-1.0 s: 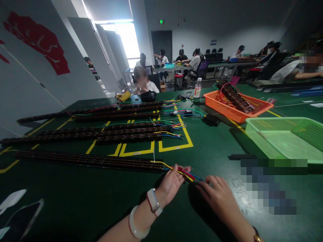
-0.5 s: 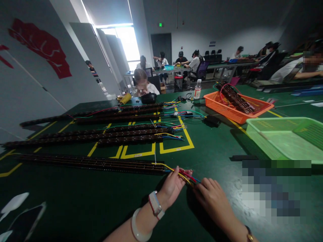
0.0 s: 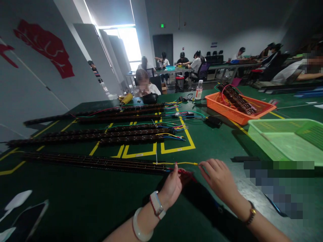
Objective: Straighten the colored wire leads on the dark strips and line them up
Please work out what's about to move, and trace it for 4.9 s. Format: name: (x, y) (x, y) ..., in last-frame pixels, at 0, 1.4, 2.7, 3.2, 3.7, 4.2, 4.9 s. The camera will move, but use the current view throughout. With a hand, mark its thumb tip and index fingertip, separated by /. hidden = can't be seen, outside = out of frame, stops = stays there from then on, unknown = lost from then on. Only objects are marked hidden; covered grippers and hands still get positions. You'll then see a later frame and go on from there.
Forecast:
left hand: (177, 164)/(185, 170) (171, 160)/(179, 163) (174, 162)/(178, 167) (172, 161)/(178, 166) (178, 163)/(187, 171) (188, 171)/(194, 186) (188, 171)/(194, 185)
right hand: (202, 168)/(200, 167) (185, 171)/(189, 172) (187, 162)/(192, 170) (187, 182)/(194, 189) (191, 172)/(196, 179) (191, 175)/(196, 184) (173, 163)/(176, 166)

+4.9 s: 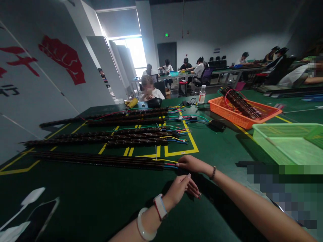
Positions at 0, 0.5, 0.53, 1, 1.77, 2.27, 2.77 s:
left hand: (192, 173)/(197, 188) (186, 171)/(196, 175) (185, 171)/(194, 173) unknown
right hand: (176, 165)/(179, 169) (178, 167)/(182, 168) (179, 168)/(182, 168) (178, 176)/(174, 167) (191, 186)/(194, 184) (190, 184)/(193, 184) (194, 164)/(196, 166)

